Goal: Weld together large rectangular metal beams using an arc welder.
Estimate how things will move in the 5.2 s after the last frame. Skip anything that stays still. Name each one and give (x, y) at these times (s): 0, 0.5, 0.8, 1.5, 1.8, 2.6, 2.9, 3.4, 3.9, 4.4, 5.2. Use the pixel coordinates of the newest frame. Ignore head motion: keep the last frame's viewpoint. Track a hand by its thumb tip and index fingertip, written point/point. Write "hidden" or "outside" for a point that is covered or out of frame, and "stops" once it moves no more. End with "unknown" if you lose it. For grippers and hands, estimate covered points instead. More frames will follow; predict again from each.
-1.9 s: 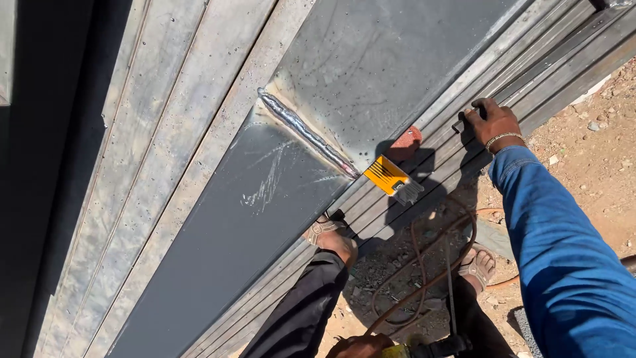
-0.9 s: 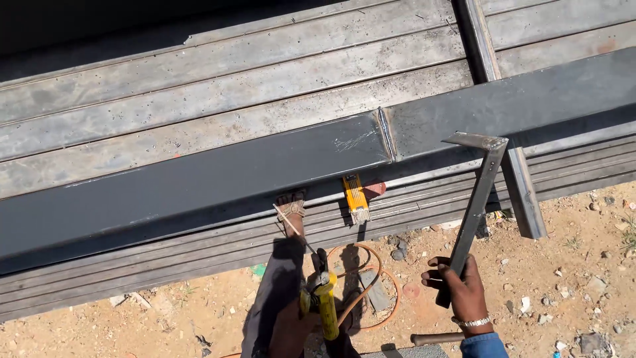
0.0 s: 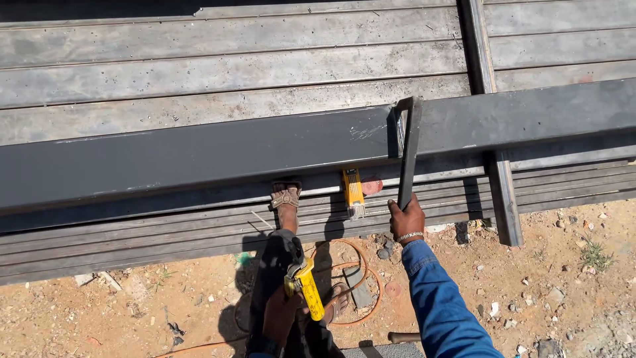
yellow electrode holder with welding rod: (307, 286) (310, 290) (310, 283) (309, 279) (305, 282) (306, 283) (306, 278) (312, 282) (314, 276) stops
L-shaped steel chipping hammer: (409, 154) (416, 145) (405, 155) (432, 154) (429, 159) (432, 174) (429, 156) (417, 176) (441, 168) (430, 197) (424, 196)
left hand: (300, 297)/(302, 287) (302, 294)/(302, 283) (303, 292)/(303, 281) (302, 290)/(302, 277) (298, 290)/(298, 277) (299, 291)/(297, 277) (299, 291)/(299, 279) (303, 290)/(304, 275) (306, 287)/(305, 272) stops
right hand: (392, 201)/(401, 201) (399, 184)/(401, 197) (395, 197)/(397, 203) (405, 197)/(406, 209) (400, 198)/(402, 208) (401, 213)/(403, 223) (403, 201)/(404, 214) (398, 219)/(401, 229) (408, 215)/(410, 227) (397, 237)/(398, 249) (396, 238)/(396, 248)

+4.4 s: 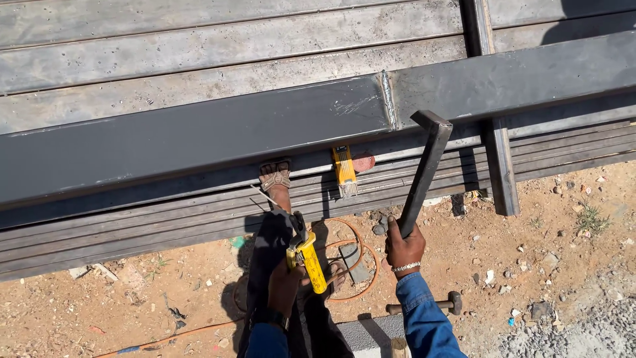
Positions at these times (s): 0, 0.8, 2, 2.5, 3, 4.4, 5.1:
yellow electrode holder with welding rod: (309, 261) (312, 262) (252, 232) (262, 240) (294, 239) (206, 274) (215, 266)
L-shaped steel chipping hammer: (424, 177) (417, 176) (448, 312) (436, 319) (451, 327) (413, 103) (423, 55)
left hand: (301, 269)/(302, 256) (301, 268)/(303, 256) (244, 250)/(247, 233) (253, 251)/(256, 230) (281, 247)/(286, 224) (193, 292)/(203, 278) (204, 289)/(209, 272)
right hand: (391, 218)/(392, 230) (390, 219)/(390, 229) (429, 346)/(435, 355) (424, 346)/(430, 349) (431, 348)/(435, 356) (399, 149)/(406, 162) (411, 133)/(423, 132)

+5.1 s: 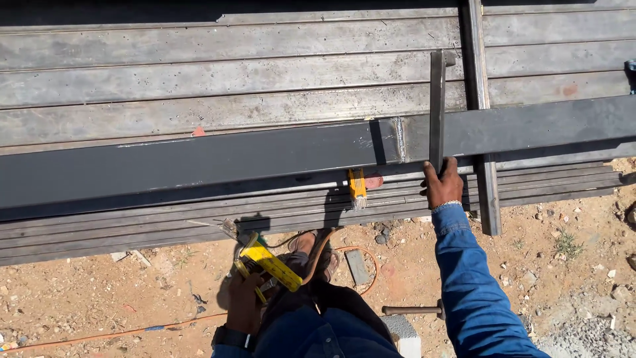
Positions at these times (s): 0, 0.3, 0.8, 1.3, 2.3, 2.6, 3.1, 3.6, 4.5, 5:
yellow electrode holder with welding rod: (266, 261) (272, 267) (268, 254) (280, 265) (376, 277) (355, 277) (384, 252) (445, 223) (455, 166) (452, 166)
L-shaped steel chipping hammer: (437, 111) (422, 125) (407, 134) (407, 176) (448, 268) (482, 165) (504, 116) stops
left hand: (259, 278)/(261, 266) (265, 278)/(269, 266) (264, 278)/(267, 270) (271, 281)/(275, 272) (366, 290)/(371, 279) (349, 287)/(353, 280) (379, 262)/(378, 258) (437, 220)/(429, 238) (422, 177)/(438, 183) (416, 184)/(433, 190)
right hand: (425, 163)/(434, 163) (420, 164)/(436, 157) (417, 158)/(428, 153) (399, 206)/(411, 199) (418, 284)/(417, 288) (448, 202)/(455, 200) (475, 166)/(489, 155) (426, 244)/(443, 219) (425, 187)/(470, 156) (425, 184)/(468, 150)

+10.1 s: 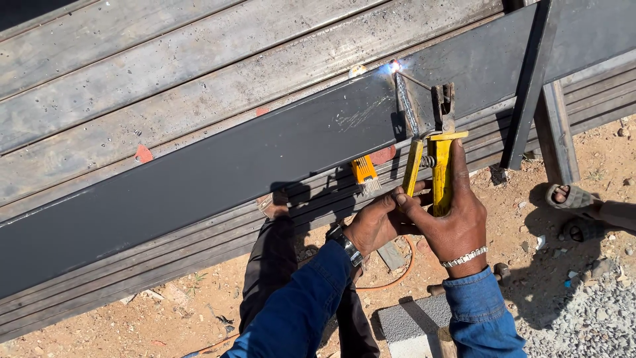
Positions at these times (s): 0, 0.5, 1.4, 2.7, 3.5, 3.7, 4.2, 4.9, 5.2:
left hand: (393, 191)/(422, 185) (393, 192)/(421, 186) (392, 194)/(420, 191) (398, 207)/(416, 204) (395, 193)/(420, 194) (395, 192)/(422, 189) stops

